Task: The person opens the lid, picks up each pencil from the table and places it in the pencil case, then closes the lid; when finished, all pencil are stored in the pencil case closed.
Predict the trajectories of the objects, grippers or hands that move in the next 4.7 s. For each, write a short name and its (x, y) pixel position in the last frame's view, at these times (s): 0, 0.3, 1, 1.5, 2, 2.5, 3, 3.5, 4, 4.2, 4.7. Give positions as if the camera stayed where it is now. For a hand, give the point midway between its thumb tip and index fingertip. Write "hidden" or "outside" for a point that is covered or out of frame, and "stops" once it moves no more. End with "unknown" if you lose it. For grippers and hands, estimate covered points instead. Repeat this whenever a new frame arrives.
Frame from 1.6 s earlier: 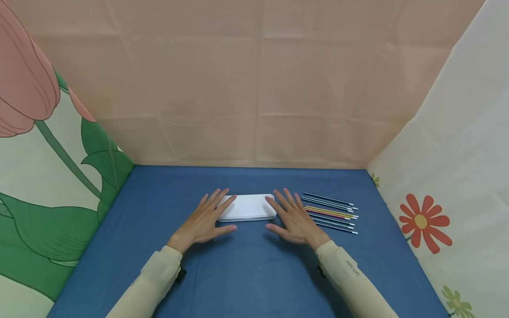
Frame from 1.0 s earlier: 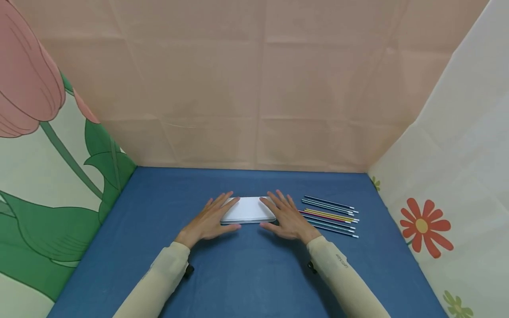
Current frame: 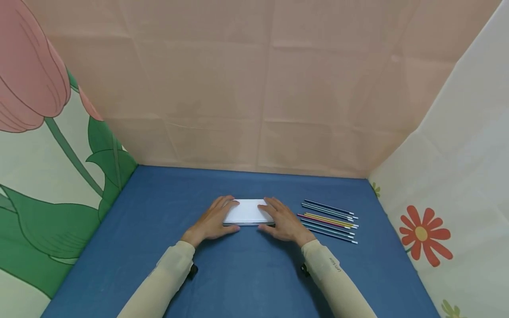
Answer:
left hand: (236, 215) (236, 215) (235, 214) (235, 214) (230, 213) (230, 212) (227, 208) (227, 206) stops
right hand: (255, 217) (255, 216) (256, 216) (256, 215) (258, 213) (262, 208) (266, 204) (267, 193) (268, 190) (268, 190) (266, 194)

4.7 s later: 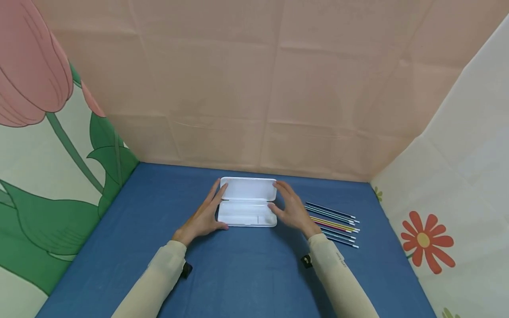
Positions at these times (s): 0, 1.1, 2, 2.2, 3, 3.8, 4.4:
right hand: (267, 195) (261, 214) (261, 214) (261, 214) (268, 215) (304, 226) (334, 235)

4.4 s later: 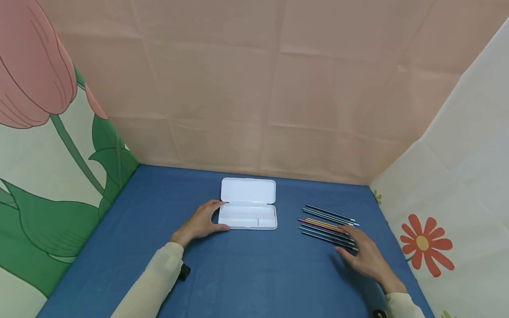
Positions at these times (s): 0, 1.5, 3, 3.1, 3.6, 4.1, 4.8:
dark blue pencil: (328, 241) (330, 244) (294, 223) (290, 221) (272, 217) (263, 214) (249, 213)
right hand: (333, 237) (341, 252) (305, 226) (301, 225) (284, 219) (274, 213) (261, 212)

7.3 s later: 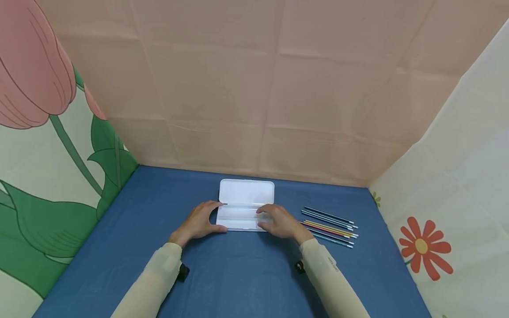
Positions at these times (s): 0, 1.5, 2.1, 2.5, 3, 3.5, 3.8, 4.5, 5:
teal pencil: (327, 239) (327, 239) (327, 239) (327, 239) (327, 239) (327, 239) (317, 243) (317, 247) (307, 234)
right hand: (254, 219) (300, 234) (326, 238) (338, 242) (341, 245) (337, 247) (335, 249) (336, 248) (327, 237)

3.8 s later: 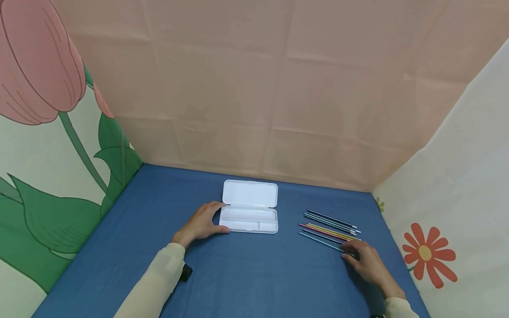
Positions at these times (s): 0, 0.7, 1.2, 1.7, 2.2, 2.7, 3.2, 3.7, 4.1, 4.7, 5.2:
teal pencil: (325, 244) (325, 246) (316, 234) (299, 226) (278, 224) (260, 219) (253, 215) (249, 216) stops
right hand: (338, 253) (339, 252) (330, 240) (315, 232) (293, 228) (275, 222) (268, 217) (263, 216) stops

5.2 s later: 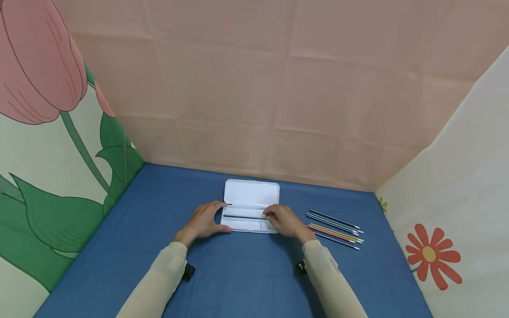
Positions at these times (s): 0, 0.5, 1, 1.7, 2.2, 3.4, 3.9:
right hand: (262, 216) (270, 217) (284, 224) (318, 236) (338, 243) (343, 252) (341, 247)

